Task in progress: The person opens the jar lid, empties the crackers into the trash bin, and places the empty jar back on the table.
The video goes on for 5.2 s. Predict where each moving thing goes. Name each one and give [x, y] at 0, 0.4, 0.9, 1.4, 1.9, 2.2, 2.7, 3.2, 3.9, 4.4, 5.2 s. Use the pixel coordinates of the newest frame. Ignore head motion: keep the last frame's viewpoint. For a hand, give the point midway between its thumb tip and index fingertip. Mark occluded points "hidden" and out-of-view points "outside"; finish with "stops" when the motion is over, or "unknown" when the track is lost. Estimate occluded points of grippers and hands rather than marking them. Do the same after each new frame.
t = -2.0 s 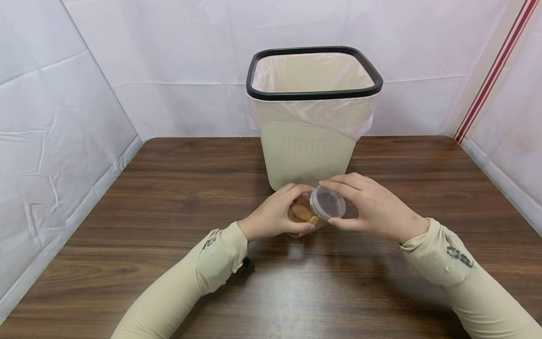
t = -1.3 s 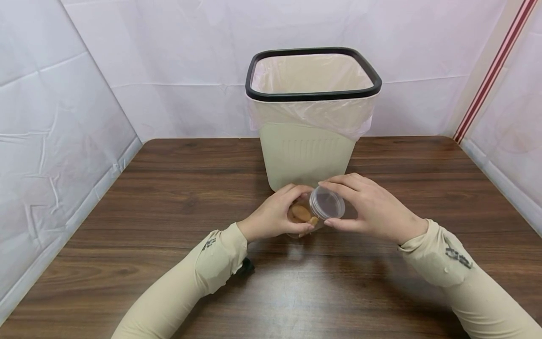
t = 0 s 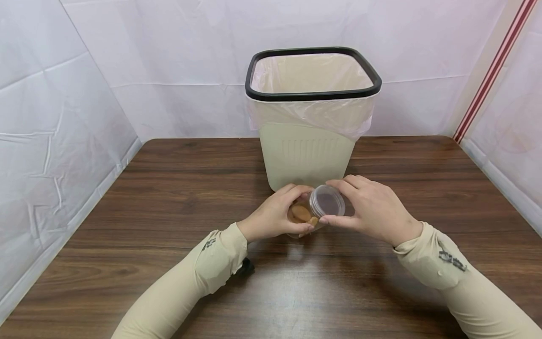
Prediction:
round translucent jar lid: [328, 202] [328, 202] [328, 202] [327, 202] [327, 202] [327, 202] [327, 202] [328, 201] [330, 199] [338, 193] [348, 190]
left hand: [308, 208] [308, 208] [308, 208] [308, 208] [308, 208] [308, 208] [307, 208] [306, 208] [304, 207] [301, 204] [296, 204]
right hand: [318, 201] [318, 201] [318, 201] [317, 199] [317, 200] [318, 199] [318, 200] [319, 199] [319, 197] [327, 190] [335, 186]

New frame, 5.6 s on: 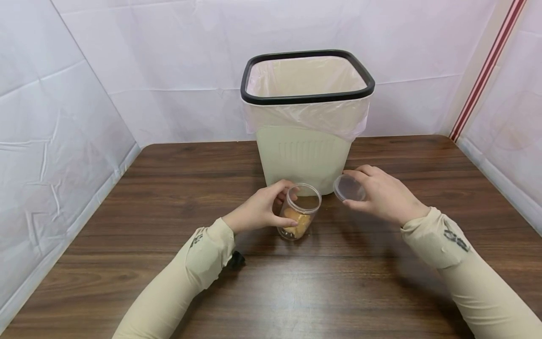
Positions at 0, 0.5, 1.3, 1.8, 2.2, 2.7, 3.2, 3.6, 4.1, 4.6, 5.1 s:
round translucent jar lid: [350, 189] [353, 188] [357, 189] [359, 188] [360, 187] [364, 187] [367, 189] [368, 190] [369, 190] [369, 193] [369, 195]
right hand: [337, 187] [341, 186] [345, 185] [347, 185] [349, 185] [352, 186] [354, 187] [355, 189] [356, 189] stops

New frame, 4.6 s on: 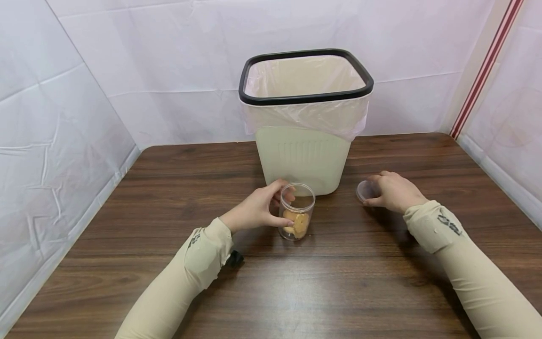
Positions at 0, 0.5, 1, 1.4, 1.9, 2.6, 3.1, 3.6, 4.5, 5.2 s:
right hand: [356, 190] [356, 193] [357, 193] [355, 192] [354, 189] [353, 180] [352, 178] [351, 177] stops

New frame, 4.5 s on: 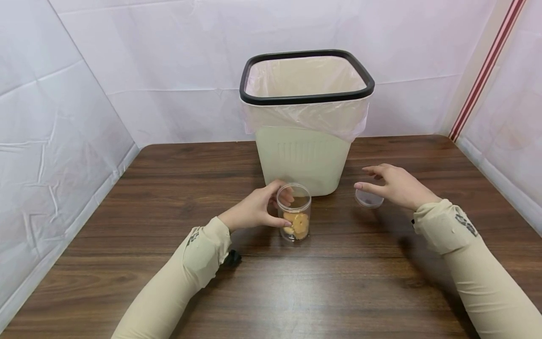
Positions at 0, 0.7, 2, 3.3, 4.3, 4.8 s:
right hand: [351, 176] [350, 174] [354, 165] [359, 154] [365, 135] [367, 125]

